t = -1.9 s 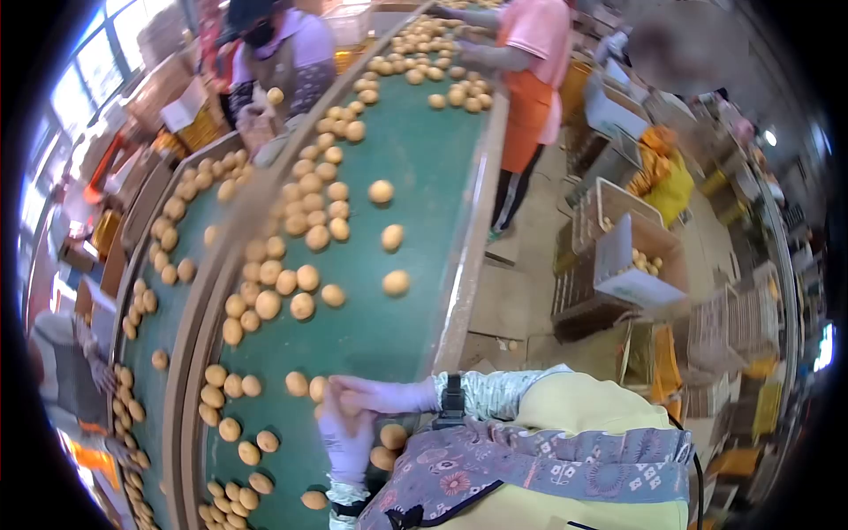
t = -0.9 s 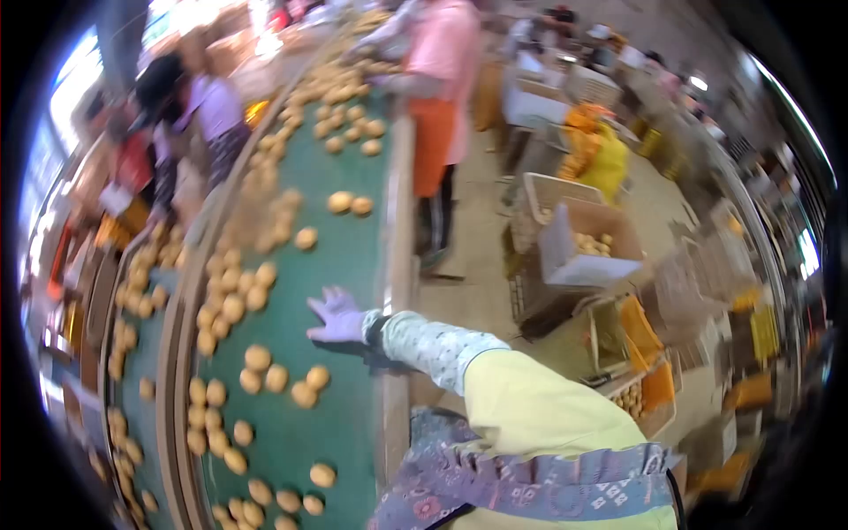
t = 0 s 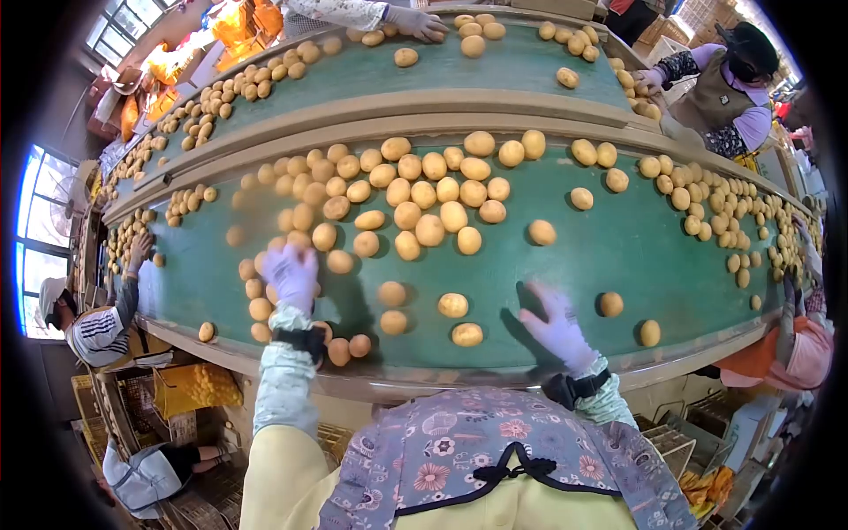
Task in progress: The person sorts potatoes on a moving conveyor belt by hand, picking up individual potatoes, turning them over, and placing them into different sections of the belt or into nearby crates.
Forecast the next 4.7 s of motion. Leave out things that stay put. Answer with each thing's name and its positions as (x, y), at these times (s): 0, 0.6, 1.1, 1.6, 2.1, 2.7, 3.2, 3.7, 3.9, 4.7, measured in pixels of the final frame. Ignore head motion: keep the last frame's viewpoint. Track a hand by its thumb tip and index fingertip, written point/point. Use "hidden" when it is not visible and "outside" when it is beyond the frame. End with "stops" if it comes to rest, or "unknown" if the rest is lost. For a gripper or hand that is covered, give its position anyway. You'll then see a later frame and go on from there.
yellow potato: (453, 305) (453, 305) (377, 333) hidden hidden hidden hidden hidden hidden hidden
yellow potato: hidden hidden hidden (276, 288) (260, 289) (226, 278) hidden hidden hidden hidden
brownish potato: hidden hidden hidden hidden hidden hidden hidden (244, 228) (247, 237) (199, 297)
yellow potato: hidden hidden hidden hidden hidden hidden hidden hidden (180, 311) (160, 311)
left hand: (315, 251)/(307, 244) (341, 330)/(331, 291) (234, 285)/(233, 277) (285, 292)/(275, 256) (259, 298)/(259, 277) (228, 320)/(225, 295) (208, 324)/(206, 307) (170, 295)/(165, 278) (180, 325)/(175, 302) (152, 294)/(147, 278)
right hand: (517, 315)/(525, 283) (477, 274)/(509, 239) (349, 342)/(344, 307) (363, 246)/(372, 218) (271, 298)/(269, 275) (236, 265)/(236, 244) (280, 184)/(301, 168) (240, 217)/(247, 205) (241, 240)/(247, 224) (196, 284)/(202, 281)

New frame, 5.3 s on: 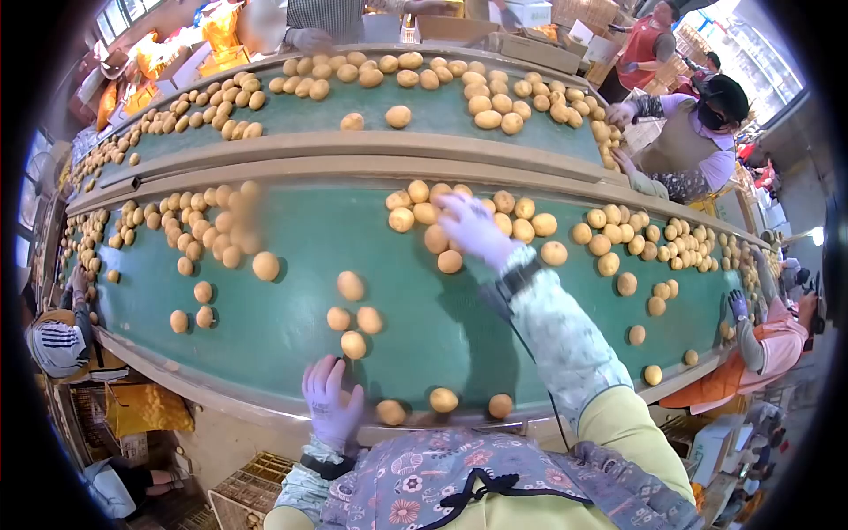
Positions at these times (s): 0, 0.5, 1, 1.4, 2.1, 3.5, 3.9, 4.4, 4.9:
yellow potato: hidden (287, 319) (275, 364) (249, 374) hidden hidden hidden hidden hidden
brownish potato: hidden hidden (370, 202) (304, 246) (268, 384) (210, 433) (356, 452) hidden hidden
left hand: (357, 386)/(341, 359) (305, 379)/(289, 355) (280, 382)/(279, 360) (230, 362)/(216, 339) (232, 325)/(233, 319) (171, 345)/(170, 337) (155, 343)/(155, 337) (139, 330)/(139, 320) (128, 329)/(127, 314)
right hand: (443, 215)/(440, 203) (392, 255)/(409, 234) (322, 272)/(334, 248) (319, 253)/(319, 236) (298, 367)/(287, 358) (236, 422)/(243, 421) (392, 469)/(388, 457) (259, 335)/(292, 337) (154, 266)/(160, 253)

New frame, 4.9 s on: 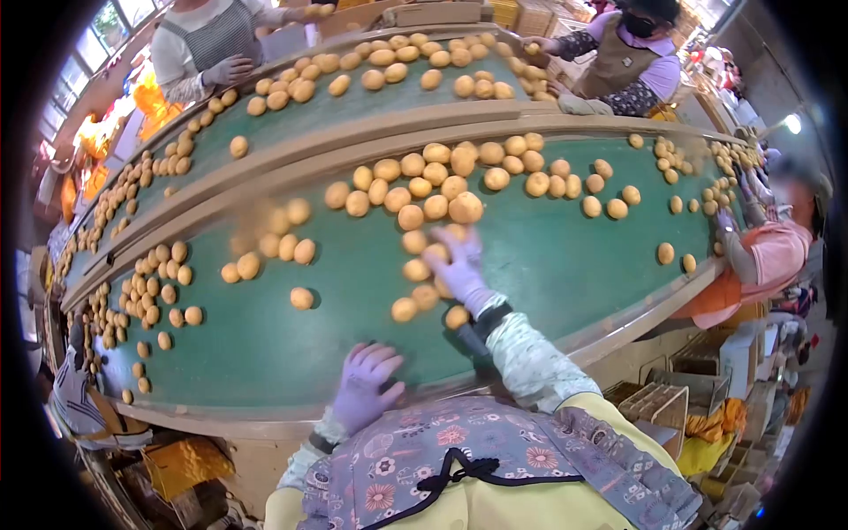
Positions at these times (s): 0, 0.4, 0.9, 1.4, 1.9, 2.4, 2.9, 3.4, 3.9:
yellow potato: hidden hidden hidden hidden hidden hidden (217, 346) (228, 334) (173, 325)
left hand: (398, 383)/(396, 356) (273, 372)/(253, 348) (283, 392)/(274, 362) (331, 418)/(344, 396) (294, 413)/(305, 399) (255, 412)/(257, 392) (170, 399)/(157, 382) (161, 404)/(152, 386) (119, 358)/(112, 347)
right hand: (428, 255)/(437, 231) (375, 225)/(378, 198) (455, 343)/(465, 318) (488, 368)/(503, 356) (444, 381)/(455, 375) (389, 390)/(403, 384) (347, 395)/(363, 375) (227, 330)/(234, 313) (160, 291)/(163, 268)

